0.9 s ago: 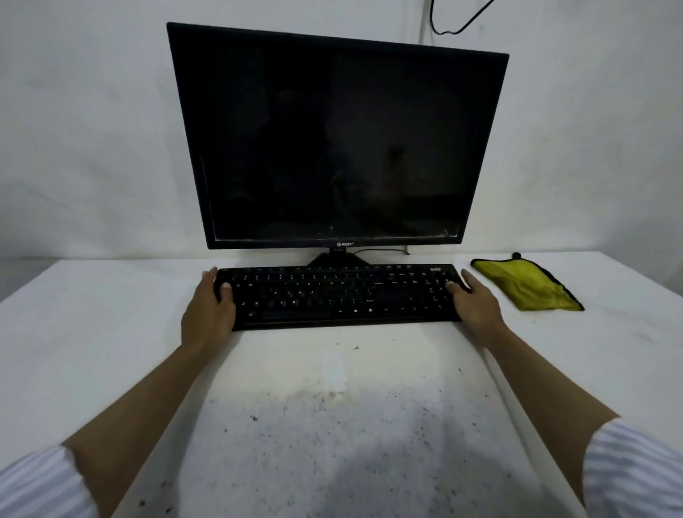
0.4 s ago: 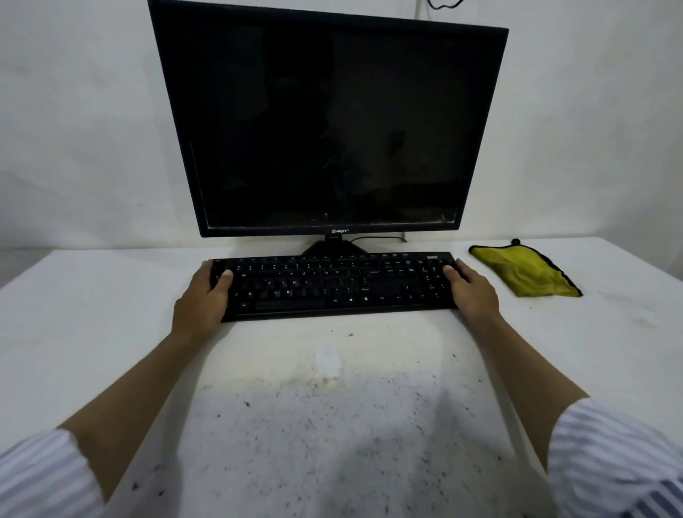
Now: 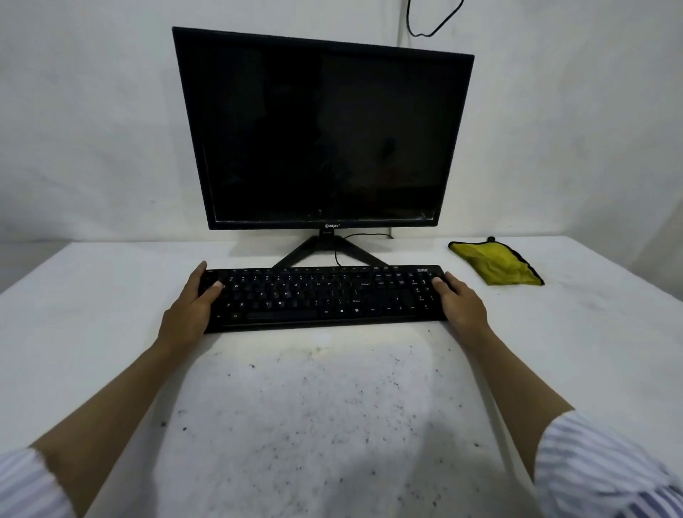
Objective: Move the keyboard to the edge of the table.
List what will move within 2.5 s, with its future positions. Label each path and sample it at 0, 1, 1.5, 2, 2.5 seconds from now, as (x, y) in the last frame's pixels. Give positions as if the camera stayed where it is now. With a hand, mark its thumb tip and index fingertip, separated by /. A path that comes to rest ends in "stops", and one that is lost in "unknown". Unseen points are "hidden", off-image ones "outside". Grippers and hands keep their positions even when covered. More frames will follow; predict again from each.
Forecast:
black computer keyboard: (323, 297) (313, 404) (313, 428) stops
left hand: (218, 280)/(207, 260) (127, 380)/(139, 348) (98, 409)/(120, 372) (113, 413)/(118, 382) (119, 409)/(122, 377)
right hand: (438, 277)/(445, 272) (491, 372)/(489, 354) (510, 385)/(490, 413) (501, 384)/(503, 355) (523, 391)/(498, 415)

